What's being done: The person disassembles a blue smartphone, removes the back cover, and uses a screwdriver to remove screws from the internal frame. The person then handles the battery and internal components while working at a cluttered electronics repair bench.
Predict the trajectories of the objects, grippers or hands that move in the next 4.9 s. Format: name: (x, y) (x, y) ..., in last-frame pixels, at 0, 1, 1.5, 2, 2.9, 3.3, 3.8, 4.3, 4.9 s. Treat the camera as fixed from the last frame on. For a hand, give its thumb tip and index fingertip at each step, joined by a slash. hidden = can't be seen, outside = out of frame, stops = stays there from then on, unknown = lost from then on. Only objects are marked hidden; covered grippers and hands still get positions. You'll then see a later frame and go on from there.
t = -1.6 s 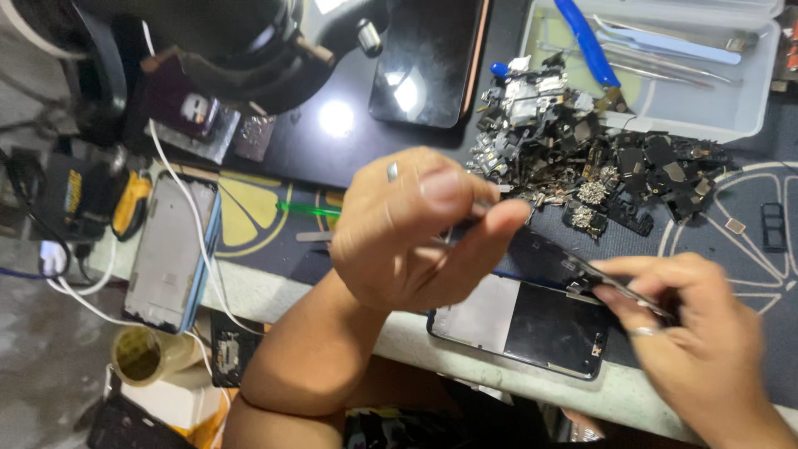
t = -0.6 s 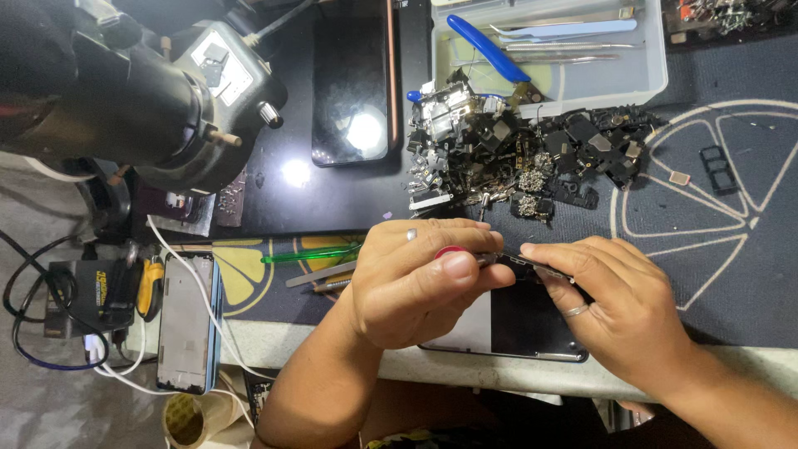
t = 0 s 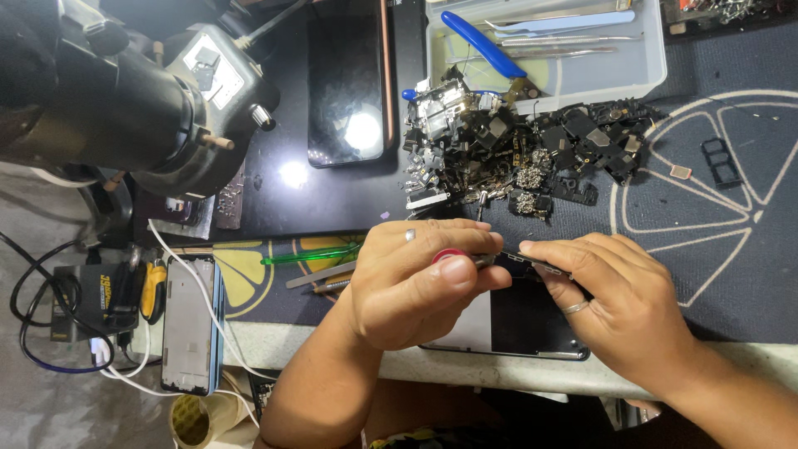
red-capped precision screwdriver: (469, 258) (467, 258) (474, 262) (474, 254) (483, 251) (480, 244) (480, 234) (475, 231) (477, 237)
left hand: (514, 268)/(481, 257) (516, 273)/(475, 259) (514, 271)/(485, 262) (497, 260)/(486, 248) (519, 261)/(498, 244) (493, 254)/(477, 238) (493, 254)/(477, 243) (501, 248)/(479, 229) (507, 257)/(473, 234)

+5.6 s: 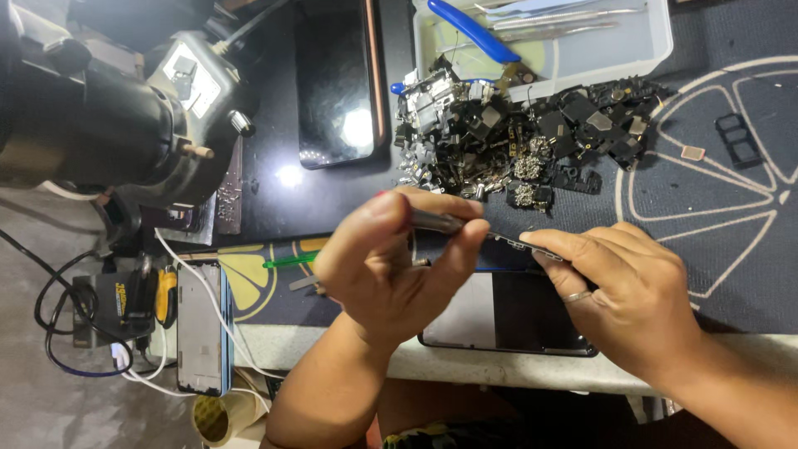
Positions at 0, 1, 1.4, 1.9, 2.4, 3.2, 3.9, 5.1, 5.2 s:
red-capped precision screwdriver: (431, 221) (361, 213) (354, 208) (351, 211) (433, 187) (381, 223) (454, 194) (463, 206) (463, 207)
phone screen with metal backplate: (514, 246) (559, 231) (570, 255) (572, 253) (585, 251) (583, 250) (589, 254) (597, 265) (597, 265)
left hand: (478, 228)/(399, 202) (425, 213)/(281, 199) (408, 214)/(259, 206) (409, 203)/(256, 212) (459, 193)/(406, 157) (448, 219)/(367, 209) (489, 215)/(468, 191) (505, 226)/(473, 201) (505, 226)/(476, 201)
right hand: (540, 263)/(535, 237) (592, 240)/(583, 198) (618, 242)/(596, 212) (625, 236)/(607, 210) (625, 248)/(617, 220) (630, 246)/(621, 214) (629, 254)/(620, 222) (632, 268)/(629, 237) (631, 269)/(628, 236)

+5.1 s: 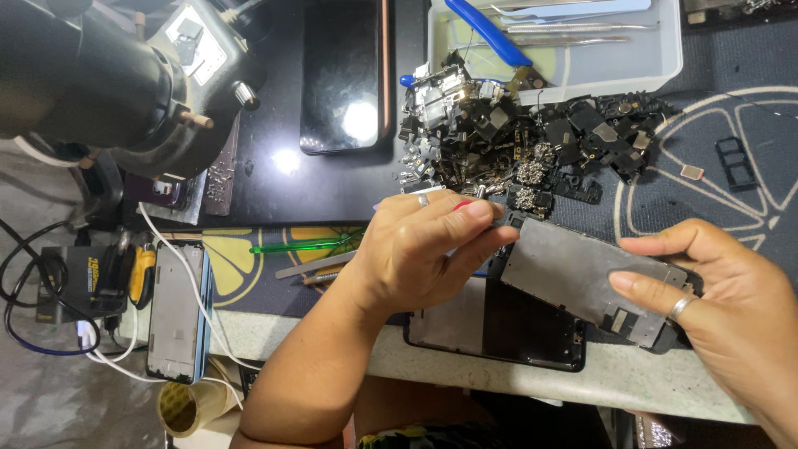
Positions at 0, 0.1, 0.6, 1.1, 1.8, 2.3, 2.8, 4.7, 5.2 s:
red-capped precision screwdriver: (471, 210) (472, 210) hidden hidden (459, 228) (455, 261) hidden (378, 223) (377, 231)
phone screen with metal backplate: (589, 278) (588, 278) (586, 278) (586, 275) (589, 279) (599, 278) (591, 281) outside outside
left hand: (510, 232)/(485, 205) (510, 232)/(488, 205) (495, 243)/(504, 214) (512, 242)/(500, 192) (491, 234)/(478, 206) (494, 253)/(480, 237) (499, 255)/(488, 243) (425, 204)/(339, 231) (431, 207)/(359, 230)
right hand: (622, 283)/(622, 252) (621, 284)/(620, 252) (620, 283)/(620, 253) (618, 282)/(618, 253) (624, 283)/(626, 255) (639, 280)/(634, 252) (626, 285)/(627, 255) outside outside

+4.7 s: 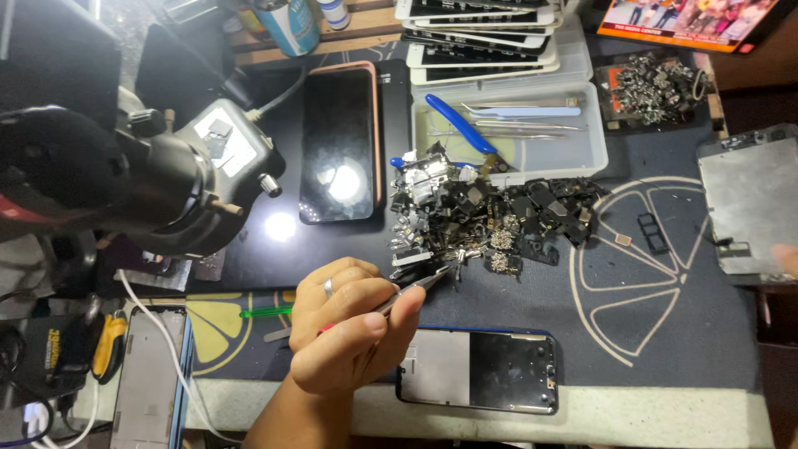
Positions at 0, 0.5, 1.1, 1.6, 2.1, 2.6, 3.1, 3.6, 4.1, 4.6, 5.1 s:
red-capped precision screwdriver: (389, 303) (388, 308) (378, 276) (341, 280) (353, 276) (344, 269) (311, 275) (244, 354) (239, 330) (235, 351) (240, 338)
phone screen with metal backplate: (753, 210) (670, 211) (643, 219) stops
blue smartphone: (478, 370) (478, 370) (450, 384) (507, 332) (502, 329) (490, 369) (469, 377) (423, 418) (421, 437) (421, 428) (477, 424)
left hand: (422, 285)/(364, 312) (427, 287)/(381, 311) (409, 266)/(363, 280) (370, 258)/(299, 275) (387, 259)/(339, 262) (379, 254)/(318, 260) (356, 262)/(294, 263) (244, 366)/(187, 380) (248, 342)/(211, 338) (244, 355)/(231, 361) (323, 377)/(310, 380)
right hand: (755, 258)/(777, 234) (690, 246)/(729, 218) (493, 446)/(474, 344) (558, 350)/(555, 331) (542, 343)/(533, 324) (551, 391)/(520, 347) (557, 400)/(501, 364) (499, 425)/(456, 409) (477, 423)/(456, 366) (479, 414)/(466, 356) (508, 419)/(508, 305)

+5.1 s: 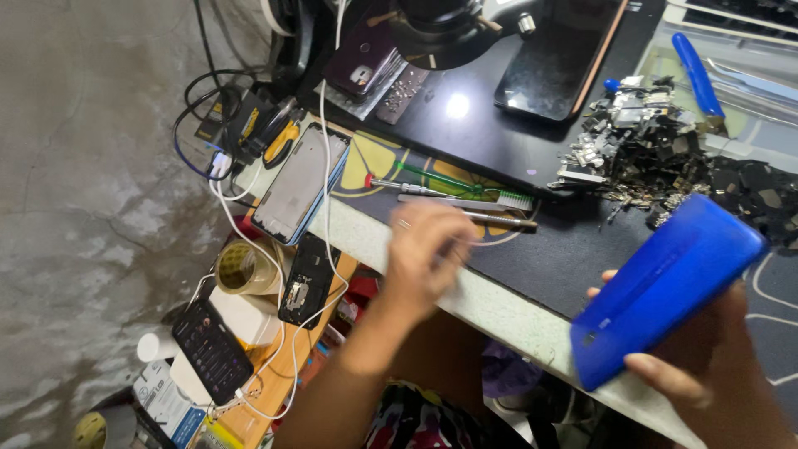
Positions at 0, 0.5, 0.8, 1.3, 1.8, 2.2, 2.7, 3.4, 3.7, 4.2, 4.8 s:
blue smartphone: (668, 292) (667, 291) (682, 293) (679, 296) (687, 296) (698, 306) (701, 309) (708, 298) (711, 299) (708, 307) (719, 310)
left hand: (478, 235)/(473, 227) (563, 327)/(589, 290) (560, 323)/(585, 298) (564, 327)/(574, 309) (570, 329)/(579, 312) (587, 335)/(605, 309) (592, 349)/(616, 313) (605, 334)/(630, 312) (610, 337)/(628, 313) (629, 355)/(661, 306) (634, 359)/(657, 310)
right hand: (621, 361)/(686, 258) (644, 317)/(788, 246) (648, 314)/(782, 241) (629, 332)/(796, 253) (627, 339)/outside (626, 347)/outside (628, 351)/outside (635, 345)/outside (634, 346)/outside (623, 344)/outside (625, 348)/(793, 297)

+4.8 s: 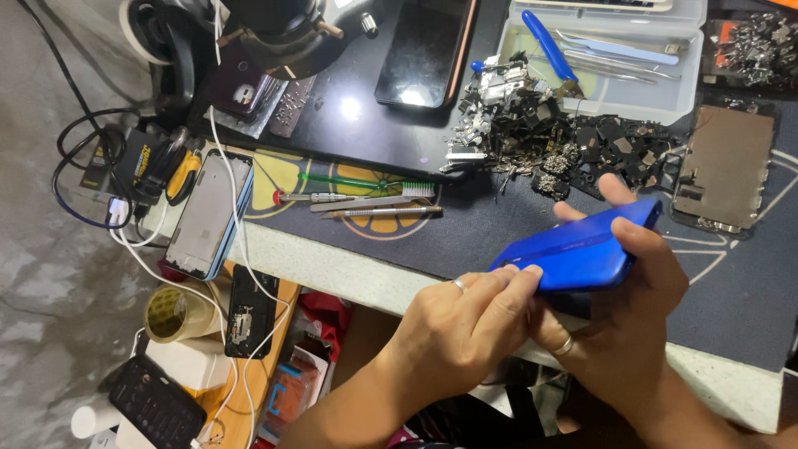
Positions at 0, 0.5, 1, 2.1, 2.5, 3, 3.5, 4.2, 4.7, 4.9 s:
blue smartphone: (576, 249) (579, 248) (569, 249) (557, 261) (549, 268) (550, 272) (554, 281) (528, 285) (523, 285) (519, 289)
left hand: (526, 312)/(528, 263) (532, 290)/(528, 262) (522, 285)/(533, 254) (544, 327)/(560, 298) (526, 325)/(535, 299) (528, 318)/(536, 300) (532, 334)/(530, 311) (506, 349)/(485, 322) (491, 352)/(486, 330) (499, 364)/(490, 331)
right hand: (522, 304)/(618, 224) (526, 296)/(605, 227) (522, 293)/(585, 226) (500, 323)/(569, 247) (508, 316)/(558, 255) (524, 318)/(566, 264) (532, 350)/(618, 251) (497, 353)/(555, 264) (495, 358)/(559, 252) (494, 364)/(550, 258)

